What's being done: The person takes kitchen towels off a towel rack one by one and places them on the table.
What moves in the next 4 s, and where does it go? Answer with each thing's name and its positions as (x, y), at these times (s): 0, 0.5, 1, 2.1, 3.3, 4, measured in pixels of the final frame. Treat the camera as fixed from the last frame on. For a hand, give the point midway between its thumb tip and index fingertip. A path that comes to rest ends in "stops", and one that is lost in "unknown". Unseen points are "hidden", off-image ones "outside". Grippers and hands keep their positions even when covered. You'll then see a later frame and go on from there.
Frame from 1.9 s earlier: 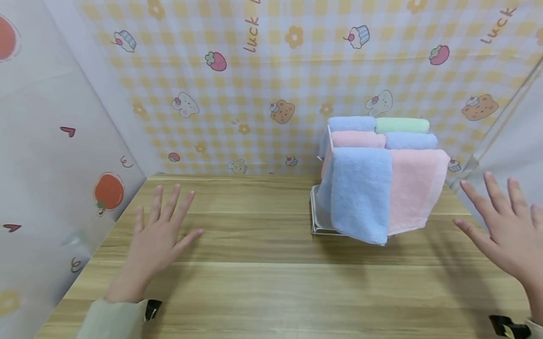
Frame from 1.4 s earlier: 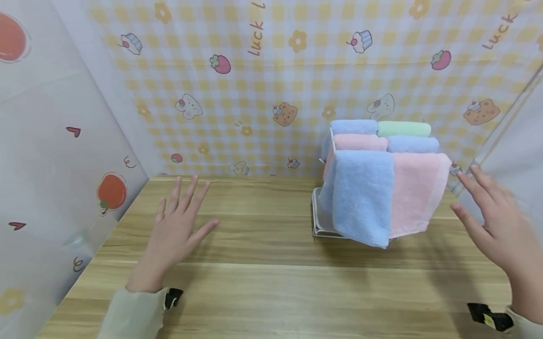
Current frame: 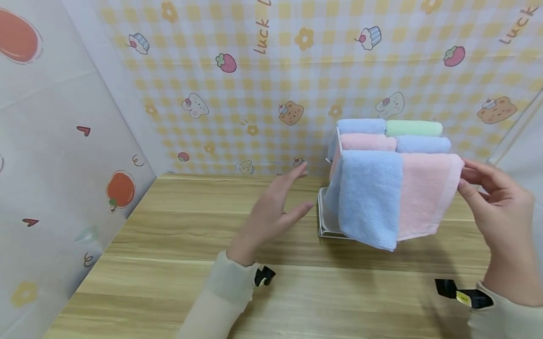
light blue towel: (370, 199) (370, 199) (370, 197) (373, 200) (382, 188) (384, 179)
left hand: (309, 185) (337, 176) (352, 163) (367, 165) (371, 156) (370, 148)

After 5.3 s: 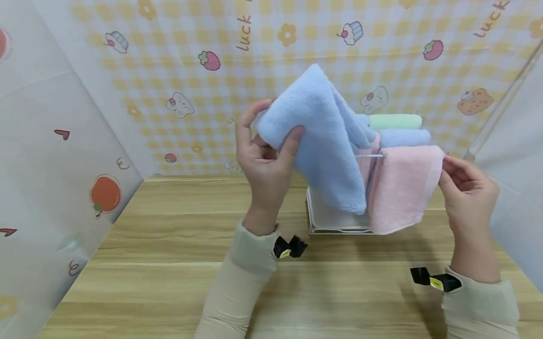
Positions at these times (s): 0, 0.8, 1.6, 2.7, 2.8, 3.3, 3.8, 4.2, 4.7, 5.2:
light blue towel: (324, 135) (279, 169) (248, 186) (219, 201) (218, 201) (217, 204) stops
left hand: (283, 116) (248, 131) (228, 164) (210, 178) (209, 177) (206, 180) (201, 181) (195, 187) (190, 186) (201, 174)

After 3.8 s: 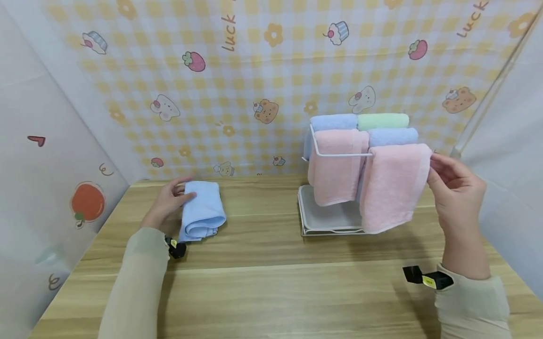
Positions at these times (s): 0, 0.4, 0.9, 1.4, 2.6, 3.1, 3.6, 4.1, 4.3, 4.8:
left hand: (189, 186) (183, 192) (177, 190) (188, 179) (289, 170) (333, 178) (369, 175) (382, 160) (391, 158) (397, 157)

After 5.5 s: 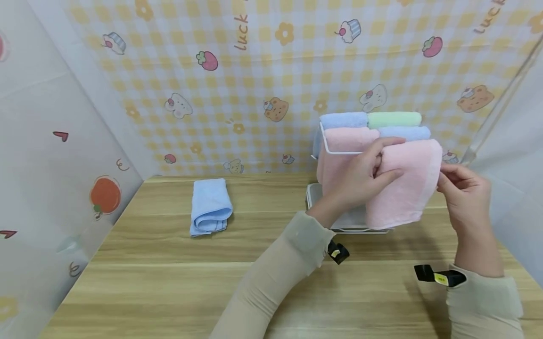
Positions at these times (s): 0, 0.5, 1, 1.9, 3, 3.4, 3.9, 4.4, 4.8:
pink towel: (405, 183) (400, 175) (393, 172) (361, 146) (307, 127) (279, 136) (254, 150) (254, 178) (245, 196)
left hand: (404, 156) (395, 151) (392, 152) (352, 134) (278, 114) (253, 120) (233, 130) (241, 152) (241, 169)

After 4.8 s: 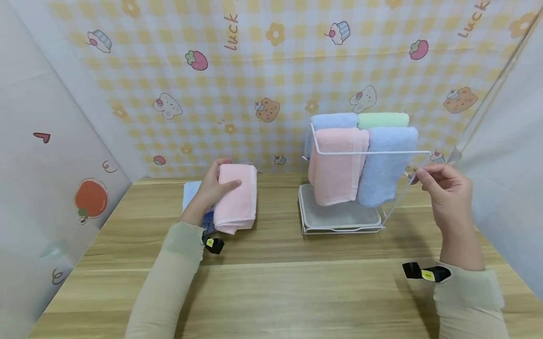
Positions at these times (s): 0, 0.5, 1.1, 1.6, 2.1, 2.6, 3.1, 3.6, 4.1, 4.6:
pink towel: (237, 198) (235, 206) (236, 206) (237, 206) (237, 206) (225, 193) stops
left hand: (232, 170) (230, 181) (228, 182) (226, 189) (223, 191) (223, 200) (241, 183) (267, 155) (299, 130) (328, 127)

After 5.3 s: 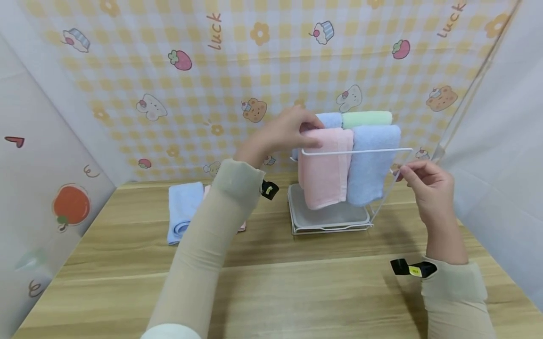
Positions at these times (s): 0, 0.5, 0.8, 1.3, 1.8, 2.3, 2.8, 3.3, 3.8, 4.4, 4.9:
pink towel: (325, 168) (324, 165) (324, 164) (326, 162) (329, 153) (330, 149) (328, 145) (323, 127) (310, 120) (283, 113) (269, 116)
left hand: (322, 138) (324, 135) (325, 132) (327, 129) (330, 120) (326, 116) (316, 114) (299, 103) (272, 104) (239, 104) (220, 109)

